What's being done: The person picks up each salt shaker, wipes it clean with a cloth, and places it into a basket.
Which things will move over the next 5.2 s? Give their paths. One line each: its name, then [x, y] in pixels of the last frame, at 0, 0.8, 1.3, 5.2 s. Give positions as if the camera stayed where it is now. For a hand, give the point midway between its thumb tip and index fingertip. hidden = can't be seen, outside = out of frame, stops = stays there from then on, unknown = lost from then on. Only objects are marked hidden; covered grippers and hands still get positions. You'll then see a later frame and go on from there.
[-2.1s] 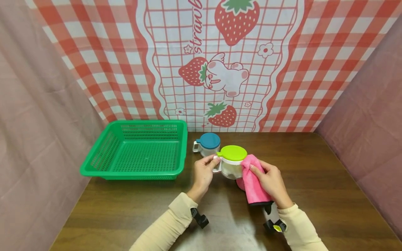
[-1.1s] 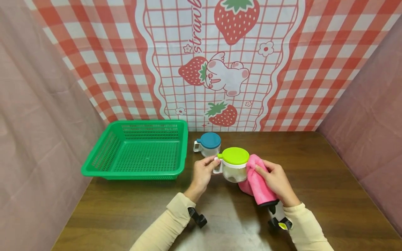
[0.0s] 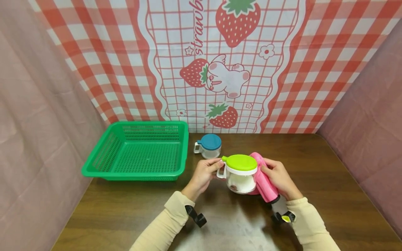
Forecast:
pink cloth: [263, 178] [265, 189] [266, 185] [268, 184]
right hand: [260, 161] [253, 166] [258, 163] [266, 166]

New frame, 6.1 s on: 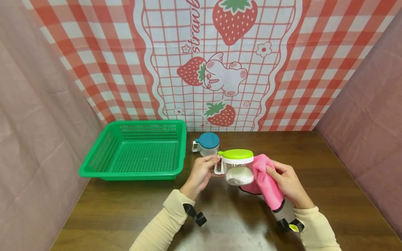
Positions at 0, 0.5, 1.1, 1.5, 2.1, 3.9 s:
clear salt shaker with lime green lid: [238, 167] [238, 169] [238, 171] [239, 174] [243, 178] [243, 180]
left hand: [224, 157] [224, 158] [225, 159] [226, 160] [230, 163] [231, 165]
right hand: [264, 164] [259, 163] [260, 164] [259, 162] [256, 165] unknown

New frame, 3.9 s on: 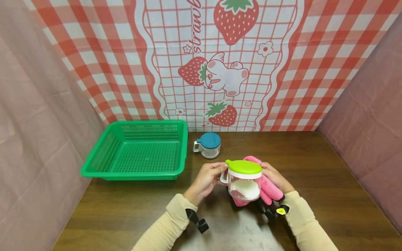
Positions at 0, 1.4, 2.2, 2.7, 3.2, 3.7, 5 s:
clear salt shaker with lime green lid: [244, 180] [237, 169] [236, 166] [237, 166] [236, 165] [235, 164] [232, 159]
pink cloth: hidden [259, 178] [257, 183] [257, 182] [257, 182] [256, 180] [249, 169]
left hand: [232, 165] [224, 159] [222, 157] [223, 157] [223, 157] [222, 157] [224, 154]

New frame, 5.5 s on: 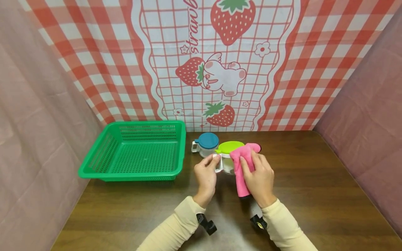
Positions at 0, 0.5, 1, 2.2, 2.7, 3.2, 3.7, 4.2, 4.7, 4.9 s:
clear salt shaker with lime green lid: [229, 157] [229, 152] [229, 153] [227, 159] [232, 163] [231, 164] [232, 166] [232, 168] stops
pink cloth: [243, 166] [237, 169] [237, 173] [249, 179] [256, 175] [259, 168] [263, 167] stops
left hand: [222, 154] [222, 154] [222, 155] [217, 155] [221, 157] [219, 157] [221, 158] [222, 159] [223, 161] [224, 162]
right hand: [248, 154] [241, 160] [242, 165] [253, 163] [260, 159] [263, 157] [266, 151] [264, 150] [261, 153] [258, 156]

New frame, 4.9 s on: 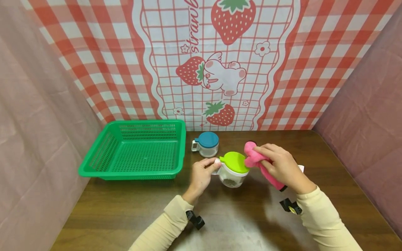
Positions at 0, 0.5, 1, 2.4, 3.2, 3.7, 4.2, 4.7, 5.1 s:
clear salt shaker with lime green lid: [234, 169] [233, 170] [233, 171] [238, 182] [238, 180] [236, 177] [232, 175] stops
pink cloth: [262, 163] [258, 167] [254, 167] [253, 172] [259, 173] [260, 174] [259, 176] stops
left hand: [224, 160] [225, 161] [226, 162] [233, 169] [230, 169] [227, 167] stops
right hand: [258, 155] [253, 159] [248, 160] [246, 161] [252, 158] [254, 160] [252, 163] stops

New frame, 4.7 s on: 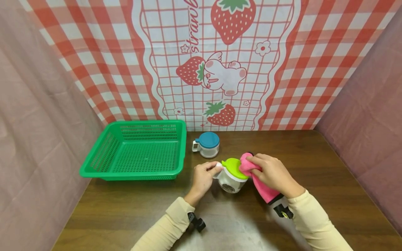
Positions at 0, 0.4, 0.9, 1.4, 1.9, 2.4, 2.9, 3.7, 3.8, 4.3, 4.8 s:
clear salt shaker with lime green lid: [232, 176] [232, 176] [233, 178] [237, 185] [239, 186] [240, 186] [239, 185] [235, 181] [234, 180] [236, 183] [238, 187]
left hand: [225, 164] [226, 164] [228, 167] [233, 172] [235, 173] [234, 173] [232, 172] [227, 168] [227, 168] [230, 169] [234, 174]

